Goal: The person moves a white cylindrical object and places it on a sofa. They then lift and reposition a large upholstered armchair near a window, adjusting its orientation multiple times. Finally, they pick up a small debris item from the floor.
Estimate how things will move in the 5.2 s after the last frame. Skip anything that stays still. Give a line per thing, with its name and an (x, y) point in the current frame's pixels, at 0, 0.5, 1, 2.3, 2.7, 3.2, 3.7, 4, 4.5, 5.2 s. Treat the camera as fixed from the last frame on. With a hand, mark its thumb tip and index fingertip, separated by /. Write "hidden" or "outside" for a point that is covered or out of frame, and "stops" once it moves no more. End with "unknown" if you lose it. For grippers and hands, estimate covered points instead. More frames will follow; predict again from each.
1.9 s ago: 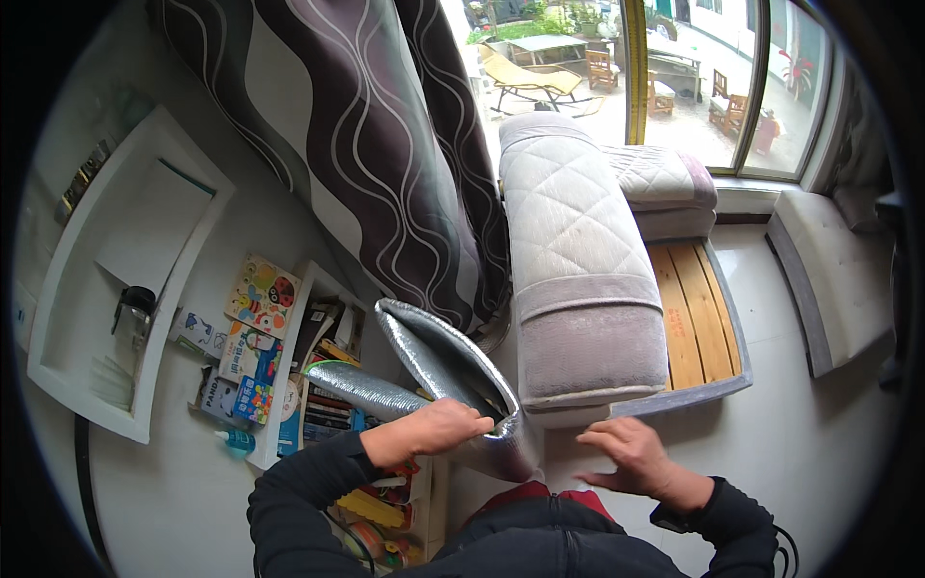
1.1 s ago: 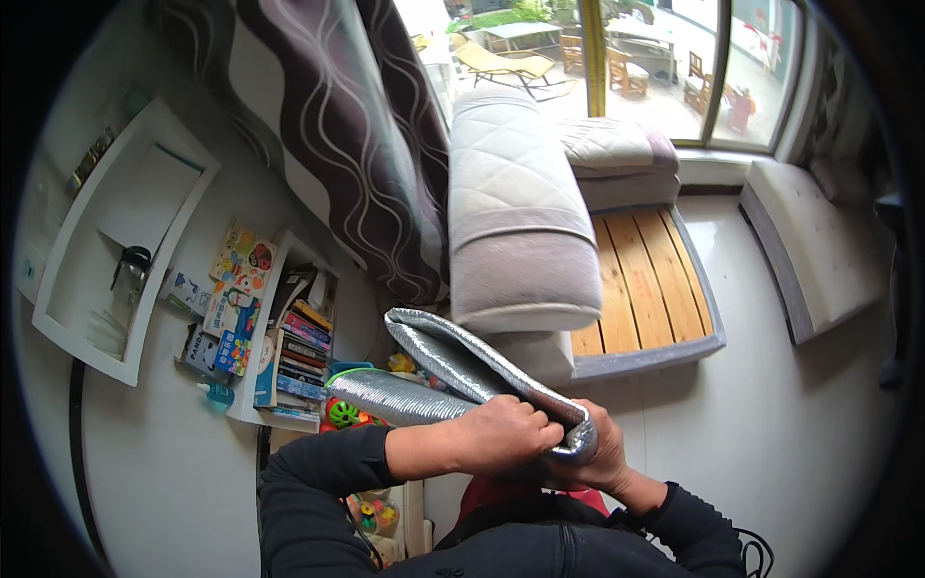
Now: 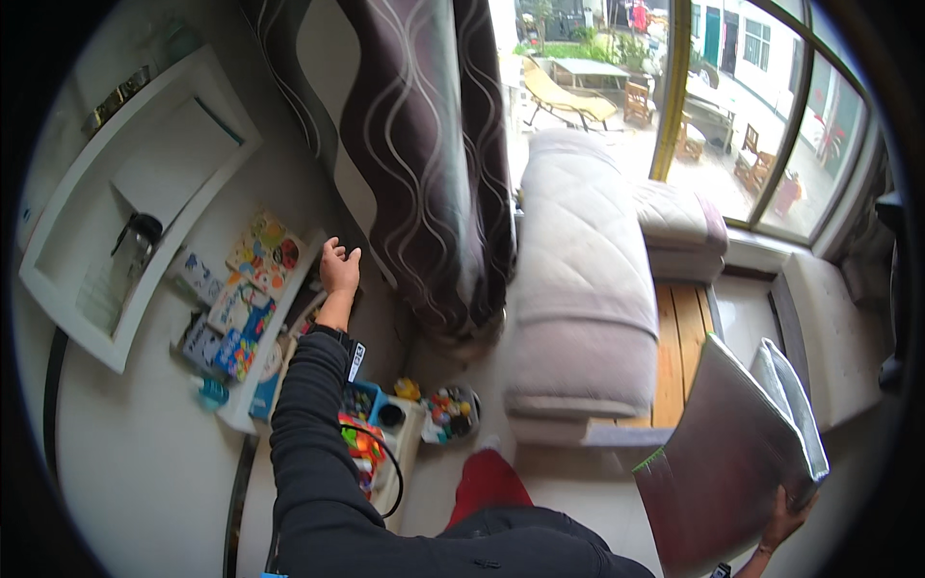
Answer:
folded silver foil mat: (730, 448) (713, 372) (717, 369) (717, 413) (715, 424) (713, 441) (760, 521) (784, 532) (800, 507) (877, 378)
purple and grey wave-patterned curtain: (412, 166) (383, 122) (372, 109) (487, 92) (455, 64) stops
left hand: (358, 249)/(336, 238) (349, 176)/(332, 176) (446, 170)/(443, 164) (529, 204)/(521, 194) (510, 260)/(503, 250) (489, 267)/(484, 252) (656, 388)/(676, 354) (723, 397)/(738, 374) (763, 383)/(769, 371) (667, 429)/(658, 426)
right hand: (783, 490)/(808, 480) (760, 428)/(783, 436) (749, 418)/(781, 417) (742, 479)/(766, 481) (743, 485)/(770, 488) (759, 510)/(780, 510) (780, 569)/(795, 567) unknown

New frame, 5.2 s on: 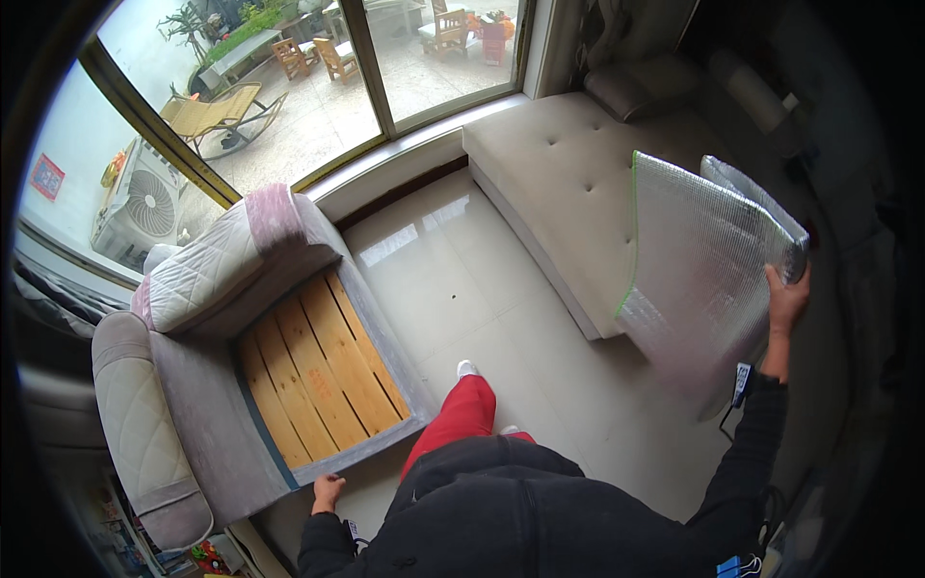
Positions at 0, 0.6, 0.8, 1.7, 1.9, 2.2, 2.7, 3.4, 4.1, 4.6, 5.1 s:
folded silver foil mat: (705, 267) (664, 126) (636, 138) (590, 135) hidden hidden hidden hidden hidden hidden hidden
upholstered armchair with wooden slat base: (253, 361) (253, 361) (253, 361) (253, 361) (253, 361) (253, 361) (253, 361) (234, 362) (224, 367) (228, 369) (231, 370)
left hand: (343, 479)/(337, 477) (341, 334)/(334, 329) (374, 385)/(364, 385) (353, 371)/(348, 378) (307, 339)/(302, 347) (313, 332)/(312, 344) (354, 313)/(357, 327) (315, 350)/(333, 363) (130, 401)/(146, 420) (133, 404)/(148, 425) (134, 406)/(149, 431)
right hand: (771, 266)/(796, 254) (687, 129)/(696, 108) (605, 155)/(615, 135) (501, 188)/(508, 183) (401, 175)/(409, 175) (310, 192)/(322, 195) (287, 211)/(308, 210) (300, 209)/(318, 216) (310, 206)/(327, 215) (304, 212)/(327, 215) (287, 214)/(306, 217)

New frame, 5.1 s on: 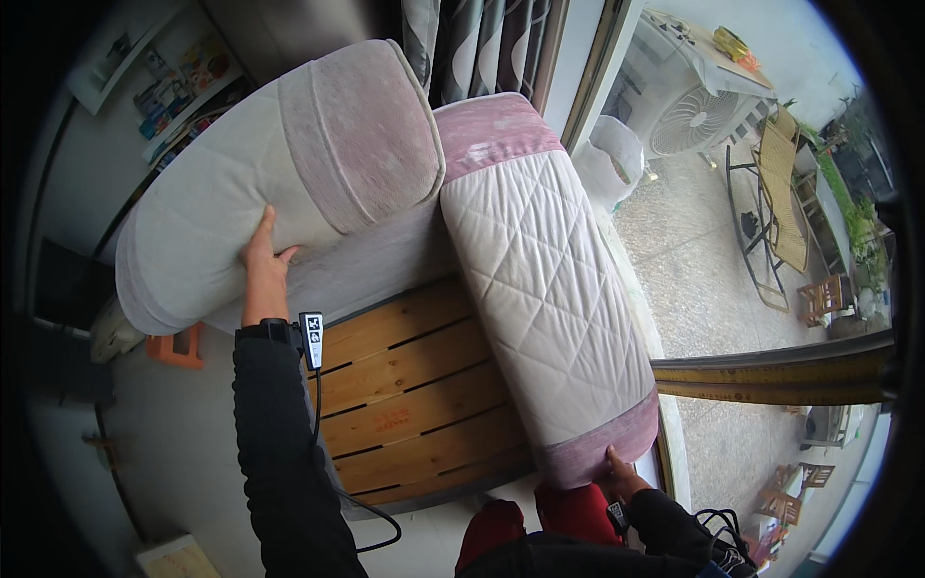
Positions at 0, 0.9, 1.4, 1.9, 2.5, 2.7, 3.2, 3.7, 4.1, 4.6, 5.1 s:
upholstered armchair with wooden slat base: (431, 277) (417, 285) (412, 284) (416, 274) (414, 296) stops
left hand: (274, 205)/(262, 221) (257, 213)/(253, 228) (252, 212)/(244, 225) (386, 397)/(380, 387) outside outside outside outside (220, 560)/(218, 552) (182, 467)/(179, 464) (136, 288)/(133, 243)
right hand: (606, 449)/(603, 453) (598, 451)/(594, 454) (596, 449)/(591, 456) (599, 455)/(601, 459) (606, 493)/(614, 480) (607, 507)/(615, 497) (533, 539)/(545, 531) (460, 540)/(481, 540) (333, 520)/(348, 516) (301, 481)/(320, 482) (190, 375)/(215, 363)

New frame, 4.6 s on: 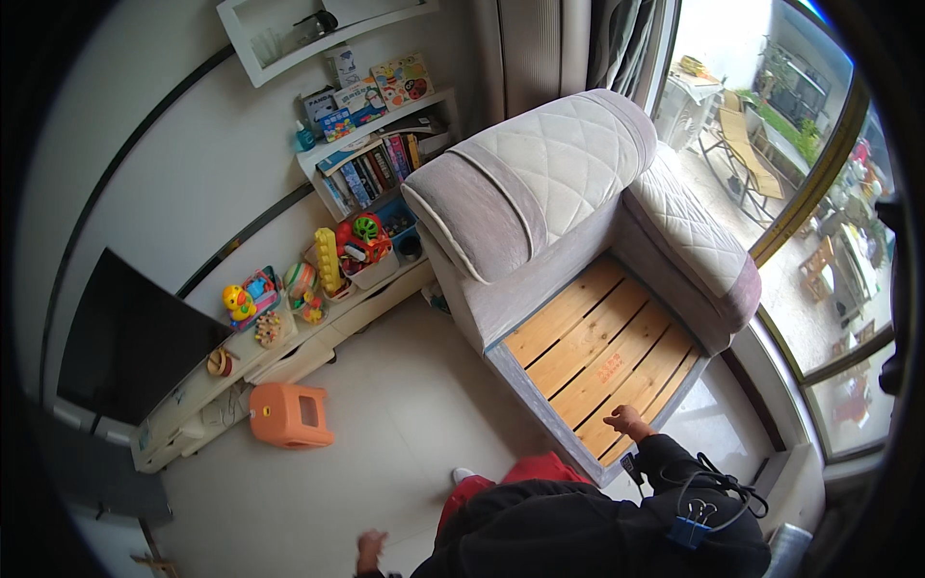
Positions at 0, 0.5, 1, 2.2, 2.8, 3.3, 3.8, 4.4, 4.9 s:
upholstered armchair with wooden slat base: (593, 267) (593, 267) (606, 267) (617, 279) (616, 286) (591, 268) stops
left hand: (389, 531)/(377, 531) (396, 261)/(377, 217) (415, 218)/(430, 181) (435, 202)/(460, 166) (435, 201)/(453, 161) (374, 278)/(380, 257) (335, 371)/(339, 361) (510, 385)/(515, 373) (570, 466)/(578, 451)
right hand: (599, 420)/(609, 416) (523, 321)/(555, 295) (483, 288)/(533, 243) (479, 272)/(540, 245) (474, 256)/(530, 222) (468, 420)/(509, 401) outside (390, 570)/(387, 575) outside

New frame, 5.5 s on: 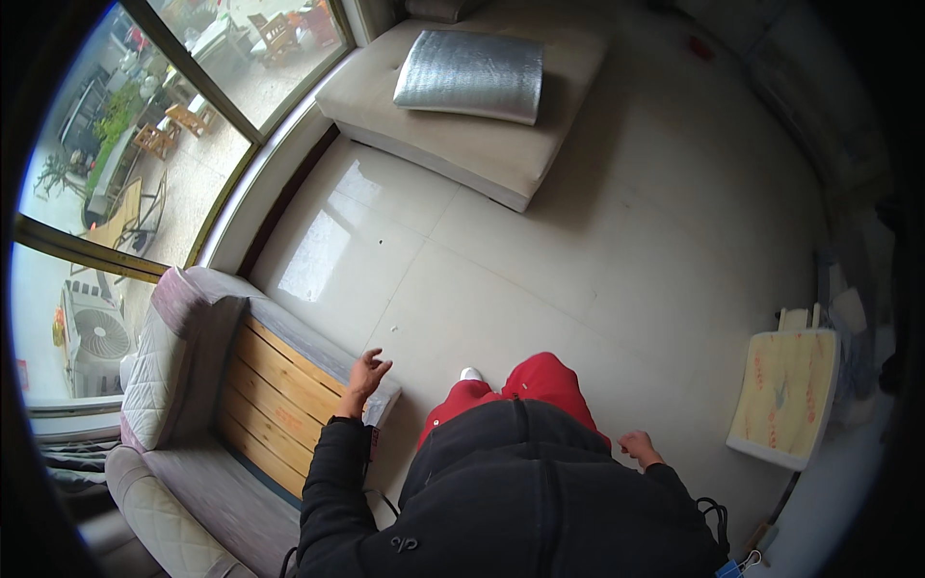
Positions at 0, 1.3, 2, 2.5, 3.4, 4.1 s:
left hand: (389, 366)/(378, 353) (364, 284)/(357, 291) (400, 318)/(402, 328) (394, 239)/(398, 245) (404, 238)/(408, 241) (405, 234)/(408, 237)
right hand: (618, 440)/(622, 443) (462, 190)/(466, 185) (443, 180)/(450, 178) (401, 229)/(405, 226) (392, 241)/(397, 238) (386, 244)/(391, 242)

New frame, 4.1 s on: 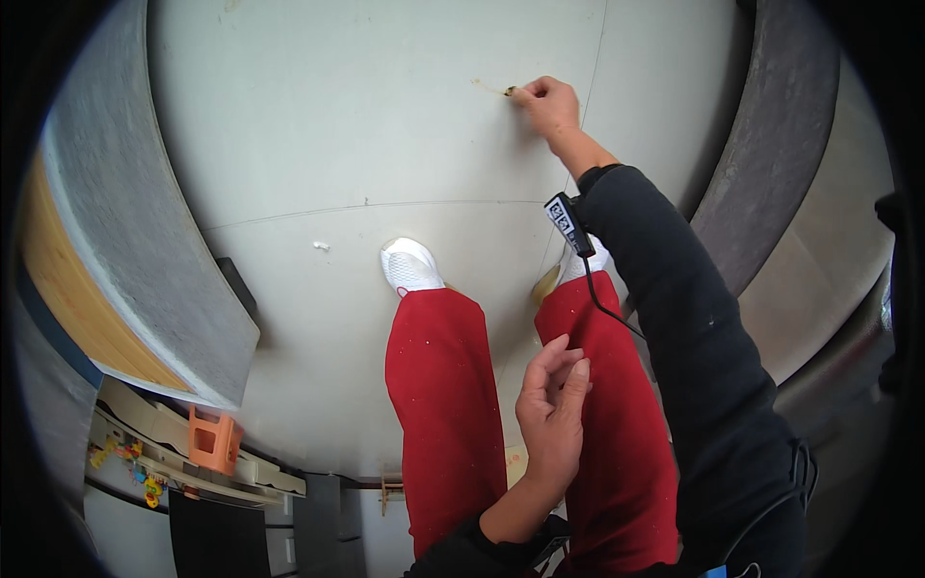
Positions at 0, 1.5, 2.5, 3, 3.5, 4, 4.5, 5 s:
small dark piece of debris: (510, 91) (508, 91) (447, 77) (521, 97) (505, 94) (500, 98) (513, 89) (522, 73)
left hand: (580, 365)/(570, 339) (601, 373)/(588, 346) (591, 376)/(579, 350) (586, 376)/(578, 352) (587, 368)/(575, 345) stops
right hand: (509, 91)/(521, 100) (513, 88)/(525, 95) (463, 80)/(482, 94) (525, 99)/(537, 104) (512, 91)/(521, 98) (516, 91)/(525, 93) (528, 77)/(530, 76) (525, 74)/(532, 71)

